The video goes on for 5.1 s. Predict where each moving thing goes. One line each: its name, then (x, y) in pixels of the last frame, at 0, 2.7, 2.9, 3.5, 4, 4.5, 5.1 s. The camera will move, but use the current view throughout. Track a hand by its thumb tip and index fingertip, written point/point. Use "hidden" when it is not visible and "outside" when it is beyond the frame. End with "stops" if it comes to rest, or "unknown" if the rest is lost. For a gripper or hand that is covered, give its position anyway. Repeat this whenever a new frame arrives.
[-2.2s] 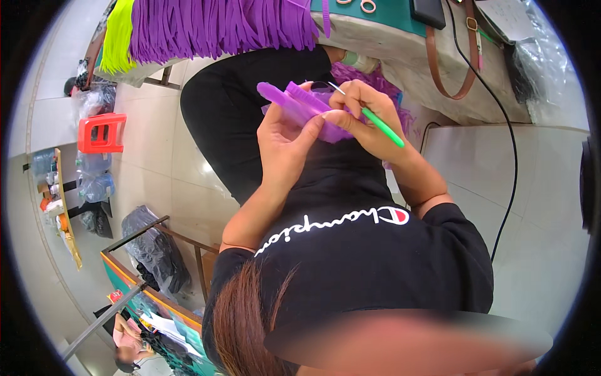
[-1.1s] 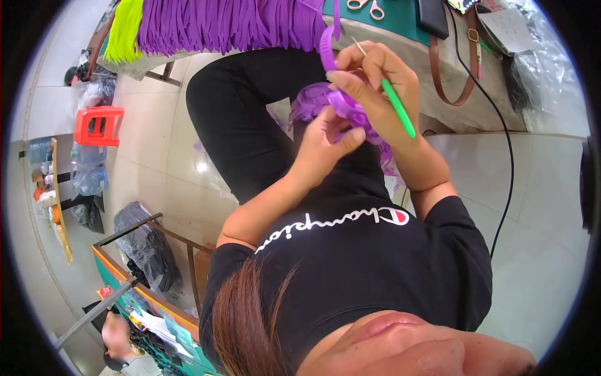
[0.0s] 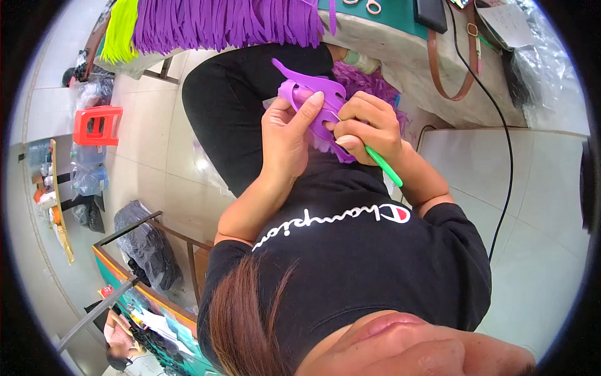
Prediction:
green-handled pick tool: (380, 163) hidden hidden hidden hidden outside (298, 114)
purple molded rubber sheet: (317, 108) (348, 102) (341, 113) (338, 151) (333, 145) (348, 134) (348, 134)
purple rubber sandal strap: hidden hidden (405, 4) (274, 43) (266, 26) hidden hidden
purple rubber sandal strap: hidden hidden hidden hidden hidden (330, 132) (288, 94)
left hand: (316, 95)/(318, 93) (292, 108)/(296, 92) (306, 113)/(310, 84) (337, 139)/(342, 124) (319, 97)/(307, 101) (307, 127)/(321, 124) (273, 93)/(286, 86)

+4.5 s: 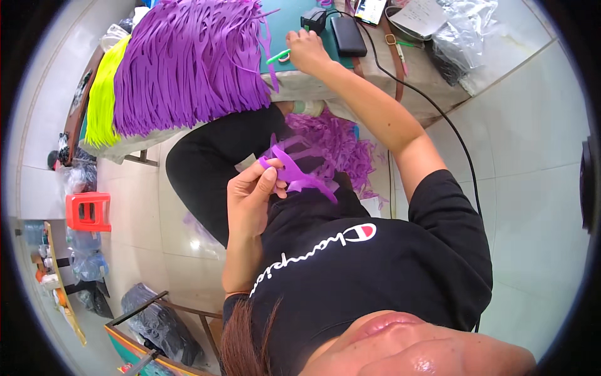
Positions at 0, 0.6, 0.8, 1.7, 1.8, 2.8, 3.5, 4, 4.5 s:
green-handled pick tool: (279, 56) (267, 167) (266, 171) hidden hidden (295, 50) (314, 62) (334, 136) (330, 130)
small pink-handled scissors: (293, 51) (293, 51) (293, 51) (293, 51) (293, 51) (295, 57) (316, 73) (323, 154) (321, 151)
purple rubber sandal strap: (289, 169) (254, 153) (250, 155) (278, 145) (273, 149) (282, 150) (283, 141) (281, 135) (281, 136)
left hand: (271, 170)/(282, 165) (242, 155)/(251, 147) (241, 154)/(250, 147) (267, 150)/(273, 145) (263, 152)/(270, 148) (269, 160)/(265, 142) (272, 156)/(263, 136) (281, 154)/(268, 131) (283, 156)/(272, 133)
right hand: (289, 51)/(290, 42) (267, 144)/(265, 133) (267, 149)/(265, 139) outside/(404, 1) outside/(396, 0) (300, 57)/(309, 50) (314, 70)/(318, 63) (340, 167)/(328, 157) (338, 161)/(325, 153)

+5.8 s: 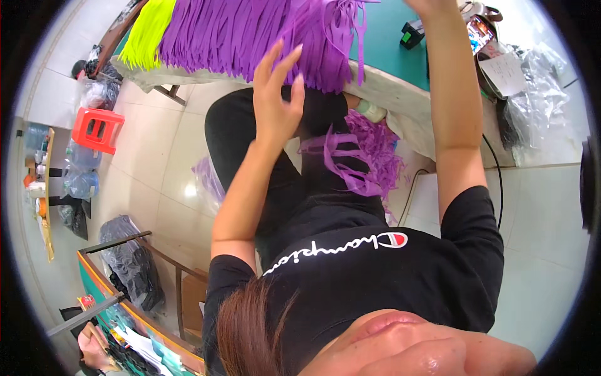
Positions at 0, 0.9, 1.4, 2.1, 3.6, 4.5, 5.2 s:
green-handled pick tool: hidden (386, 28) (391, 49) hidden (371, 87) (383, 139) (425, 135)
purple molded rubber sheet: (346, 160) (346, 160) (346, 160) (346, 160) (344, 159) (356, 141) (361, 155)
purple rubber sandal strap: (315, 23) (320, 10) (320, 10) (318, 17) hidden hidden hidden
left hand: (298, 75)/(296, 50) (278, 43)/(282, 31) (290, 7)/outside (284, 46)/(277, 38) (310, 150)/(308, 141) (352, 139)/(358, 126) (365, 160)/(365, 145)
right hand: outside (391, 42)/(402, 37) (386, 51)/(399, 52) outside (364, 97)/(365, 95) (369, 148)/(369, 140) (434, 127)/(414, 140)

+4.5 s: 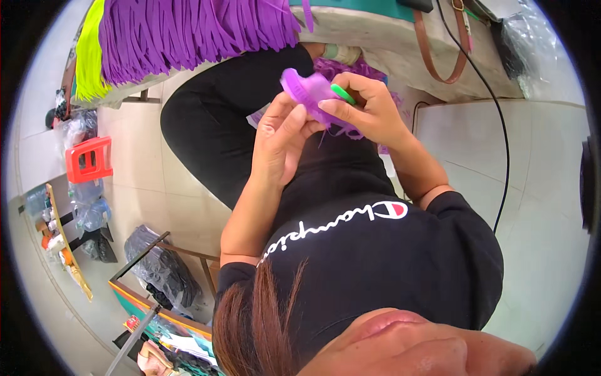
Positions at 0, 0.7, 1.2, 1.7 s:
green-handled pick tool: (343, 94) (396, 77) (383, 102) (387, 107)
purple molded rubber sheet: (317, 102) (329, 115) (318, 108) (317, 107)
left hand: (300, 108)/(306, 88) (326, 126)/(323, 106) (315, 118)/(314, 100) (317, 118)/(314, 99)
right hand: (326, 110)/(326, 100) (405, 64)/(382, 87) (357, 102)/(348, 100) (358, 106)/(350, 101)

